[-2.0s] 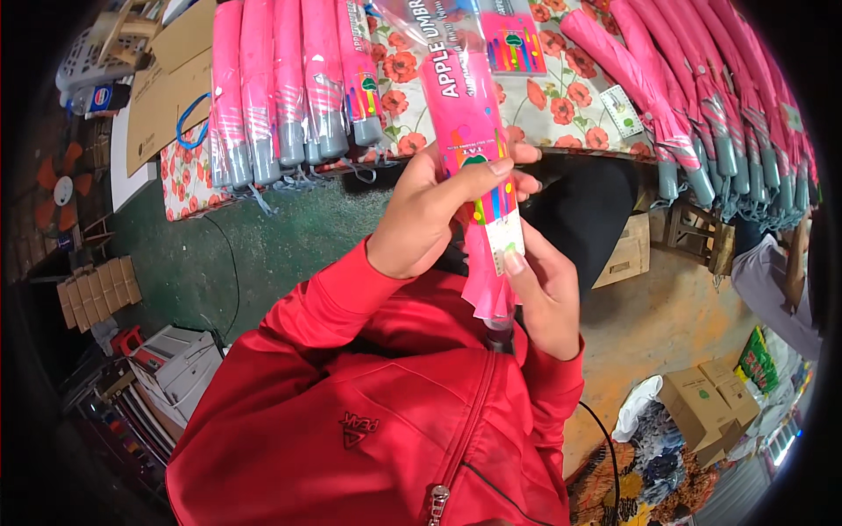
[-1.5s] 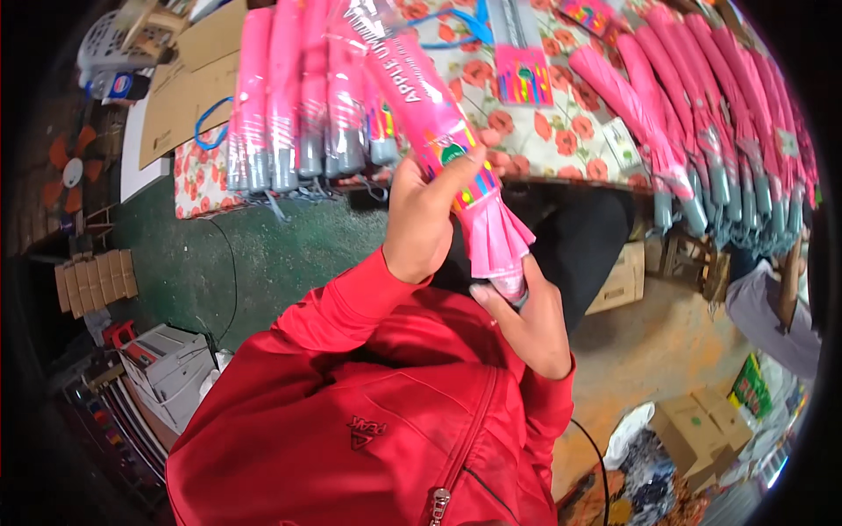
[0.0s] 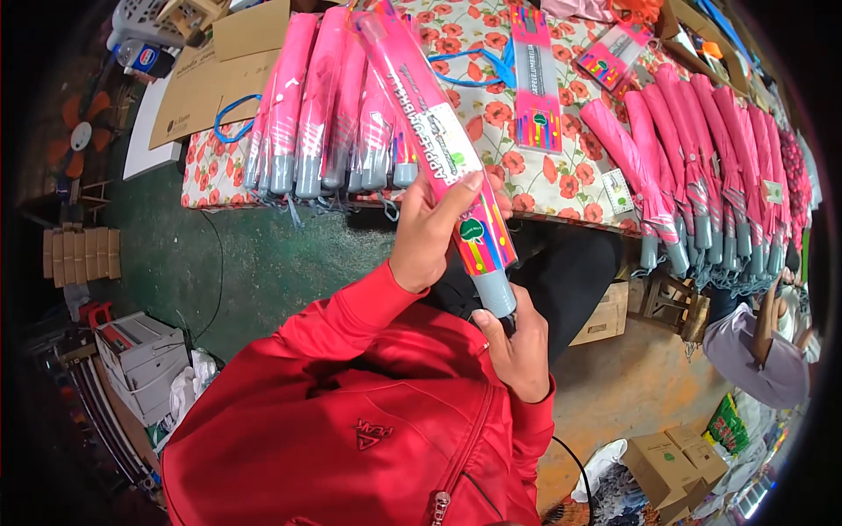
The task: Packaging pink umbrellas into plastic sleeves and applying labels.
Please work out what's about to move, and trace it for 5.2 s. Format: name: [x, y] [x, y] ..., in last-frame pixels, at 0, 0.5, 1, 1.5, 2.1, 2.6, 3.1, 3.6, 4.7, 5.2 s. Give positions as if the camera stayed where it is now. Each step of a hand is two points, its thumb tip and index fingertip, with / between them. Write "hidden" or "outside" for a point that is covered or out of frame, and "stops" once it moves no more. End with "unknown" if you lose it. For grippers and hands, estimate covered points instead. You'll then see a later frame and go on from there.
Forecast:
pink folded umbrella: [445, 164] [445, 148] [381, 92] [357, 87] stops
printed clear plastic sleeve: [434, 138] [439, 135] [380, 78] [357, 84] stops
left hand: [474, 181]/[486, 172] [483, 205]/[480, 183] [384, 138]/[358, 103] [435, 144]/[471, 119] [336, 209]/[582, 194] [544, 331]/[581, 227] [545, 336]/[580, 254] [466, 193]/[573, 230] [552, 292]/[582, 257] [531, 216]/[585, 237]
right hand: [475, 312]/[495, 289] [456, 296]/[476, 279] [426, 280]/[436, 265] [452, 286]/[458, 278] [498, 296]/[496, 263] [486, 294]/[490, 259] [506, 295]/[511, 284] [570, 301]/[564, 319] [500, 301]/[506, 287] [531, 316]/[538, 295]

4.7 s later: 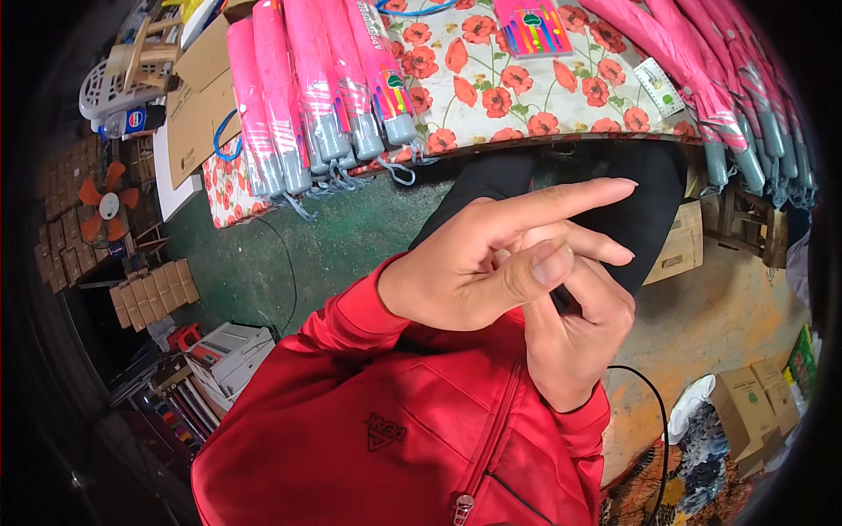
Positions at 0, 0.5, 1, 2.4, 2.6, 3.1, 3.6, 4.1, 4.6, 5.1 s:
pink folded umbrella: [684, 72] [684, 72] [684, 72] [684, 72] [684, 72] [684, 72] [684, 72] [684, 72] [668, 72] [685, 115]
printed clear plastic sleeve: [530, 24] [530, 24] [530, 24] [530, 24] outside outside outside outside outside hidden
printed clear plastic sleeve: hidden hidden hidden hidden hidden hidden hidden [516, 79] [522, 109] [515, 87]
left hand: [570, 260]/[618, 195] [475, 163]/[612, 165] [547, 255]/[613, 202] [515, 21]/[500, 44] [507, 24]/[490, 42] [479, 3]/[474, 13] [486, 13]/[478, 3] [471, 25]/[479, 20] [479, 26]/[499, 17] outside
right hand: [517, 269]/[520, 251] [567, 280]/[573, 251] [525, 277]/[515, 252] [571, 199]/[562, 187] [582, 198]/[573, 187] [596, 201]/[587, 188] [631, 193]/[622, 180] [710, 176]/[728, 156] [719, 177]/[733, 175] [638, 217]/[645, 198]

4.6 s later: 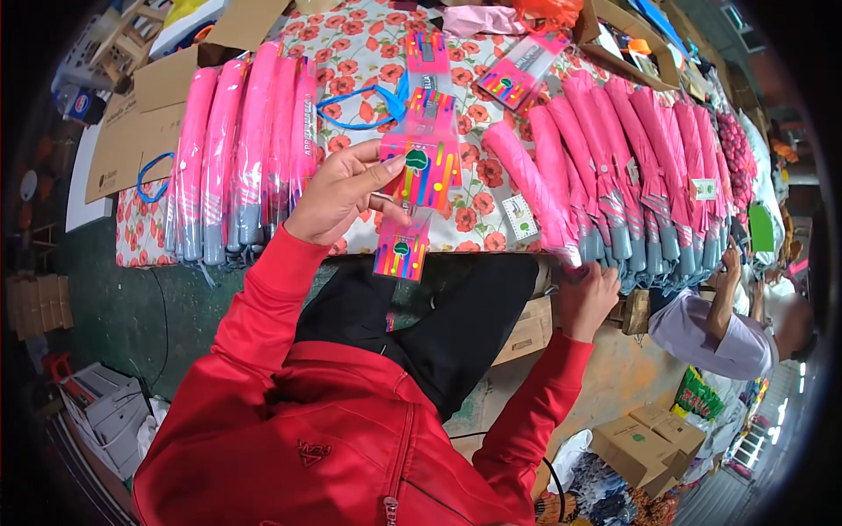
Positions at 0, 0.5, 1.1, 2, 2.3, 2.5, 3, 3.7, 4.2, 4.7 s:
pink folded umbrella: [537, 197] [536, 240] [527, 243] [449, 264] [439, 273] [431, 277] [429, 273] [403, 252] [386, 244] [353, 271]
printed clear plastic sleeve: [421, 151] [290, 127] [72, 191] [101, 247] [134, 251] [181, 229] [241, 191] [122, 241] [210, 192] [151, 299]
printed clear plastic sleeve: [405, 224] [399, 204] stops
left hand: [394, 170]/[411, 159] [364, 107]/[385, 93] [304, 80]/[336, 62] [332, 113]/[342, 118] [369, 155]/[349, 156] [377, 159]/[353, 147] [373, 163]/[377, 131] [325, 162]/[358, 134] [366, 206]/[383, 187] [319, 181]/[345, 164]
right hand: [565, 278]/[579, 275] [486, 315]/[493, 300] [468, 357]/[485, 341] [465, 386]/[483, 366] [449, 383]/[469, 364] [435, 382]/[453, 364] [427, 386]/[429, 379] [420, 366]/[410, 348] [418, 349]/[398, 340] [408, 373]/[387, 364]

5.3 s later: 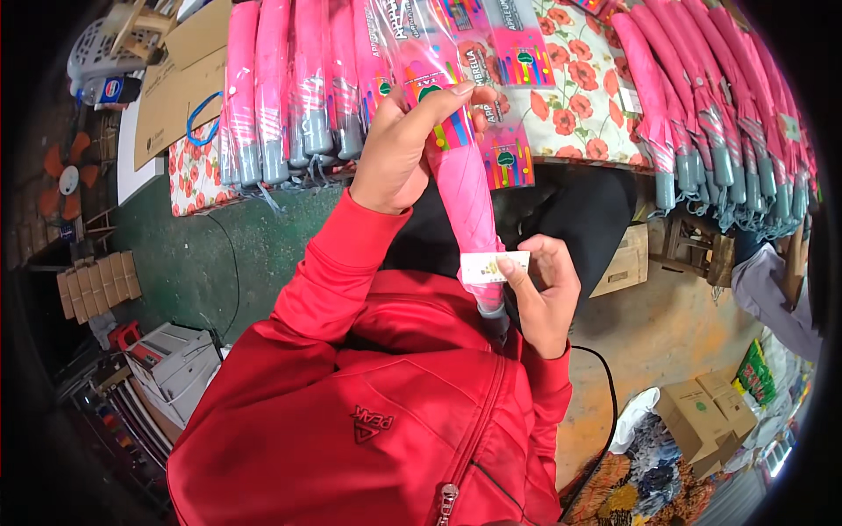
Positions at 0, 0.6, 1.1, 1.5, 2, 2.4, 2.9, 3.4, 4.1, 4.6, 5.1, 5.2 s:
pink folded umbrella: [467, 204] [488, 218] [498, 208] [490, 213] [489, 212] [461, 173] [438, 108] [436, 137] [282, 70] [265, 61] [290, 44] [288, 45]
printed clear plastic sleeve: [421, 59] [463, 85] [481, 101] [473, 110] [475, 133] [409, 89] [415, 70] [413, 105] [271, 50] [261, 56] [289, 40] [286, 40]
left hand: [460, 89]/[475, 85] [491, 123]/[504, 127] [503, 143]/[519, 144] [489, 157]/[510, 148] [504, 193]/[518, 176] [476, 151]/[484, 136] [506, 188]/[514, 175] [499, 176]/[508, 164] [363, 120]/[336, 91] [322, 114]/[305, 78] [329, 88]/[325, 57] [357, 87]/[353, 60]
right hand: [508, 263]/[513, 239] [517, 237]/[518, 215] [497, 245]/[520, 206] [489, 251]/[503, 213] [488, 258]/[498, 228] [492, 264]/[506, 243] [478, 267]/[483, 260] [482, 280]/[492, 273] [453, 259]/[461, 242] stops

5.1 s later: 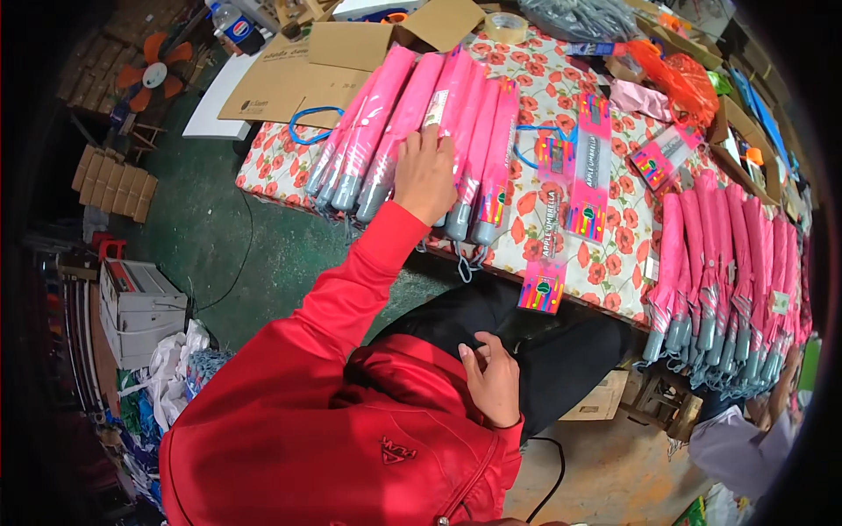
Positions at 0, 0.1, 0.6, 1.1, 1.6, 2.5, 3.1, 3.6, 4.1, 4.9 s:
pink folded umbrella: [668, 276] [668, 276] [668, 276] [669, 271] [623, 301] [556, 300] [543, 308] [537, 306] [539, 275] [530, 251]
printed clear plastic sleeve: [550, 224] [550, 224] [548, 220] [556, 268] [563, 271] [570, 153] [558, 162] [557, 152] [553, 137] [530, 137]
left hand: [438, 168]/[447, 142] [461, 181]/[468, 158] [529, 298]/[520, 301] [528, 318]/[535, 308] [539, 287]/[552, 288] [542, 115]/[552, 140] [550, 178]/[544, 158] [523, 178]/[531, 152] [513, 181]/[553, 157] [528, 216]/[561, 203]
right hand: [466, 351]/[480, 339] [467, 351]/[481, 340] [479, 356]/[491, 347] [639, 337]/[659, 333] [574, 352]/[577, 344] [523, 414]/[552, 405] [505, 407]/[530, 400] [496, 413]/[490, 399] [510, 393]/[503, 373] [522, 371]/[520, 352]

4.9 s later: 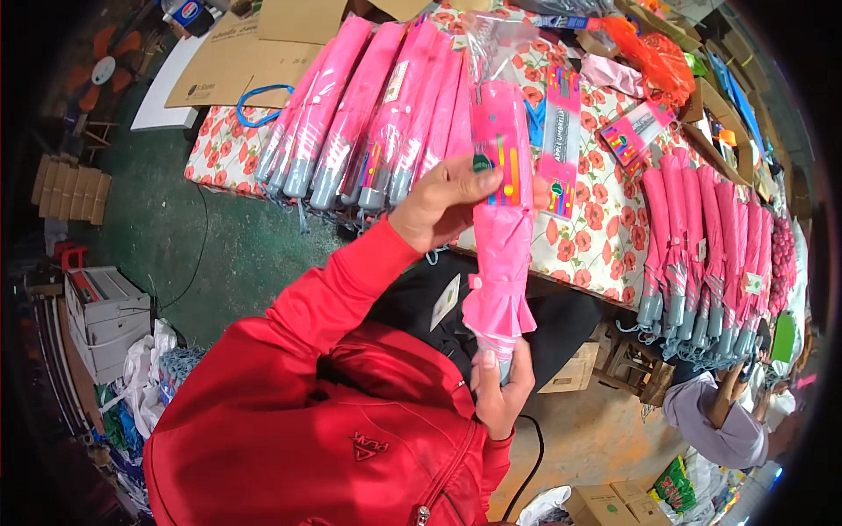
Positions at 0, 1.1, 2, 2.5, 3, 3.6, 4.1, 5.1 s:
pink folded umbrella: [501, 237] [484, 251] [466, 279] [475, 295] [484, 297] [490, 297] [463, 240] [475, 216]
printed clear plastic sleeve: [500, 112] [468, 132] [479, 155] [493, 180] [508, 196] [511, 225] [449, 159] [471, 184]
left hand: [502, 203]/[536, 186] [478, 177]/[517, 171] [488, 176]/[497, 192] [499, 208]/[508, 223] [513, 234]/[523, 247] [517, 295]/[525, 280] [491, 243]/[497, 223] [511, 266]/[517, 242]
right hand: [495, 358]/[492, 338] [503, 378]/[477, 361] [489, 353]/[507, 321] [497, 336]/[509, 307] [492, 331]/[503, 300] [489, 333]/[487, 316] [465, 347]/[474, 338] [468, 352]/[488, 332]

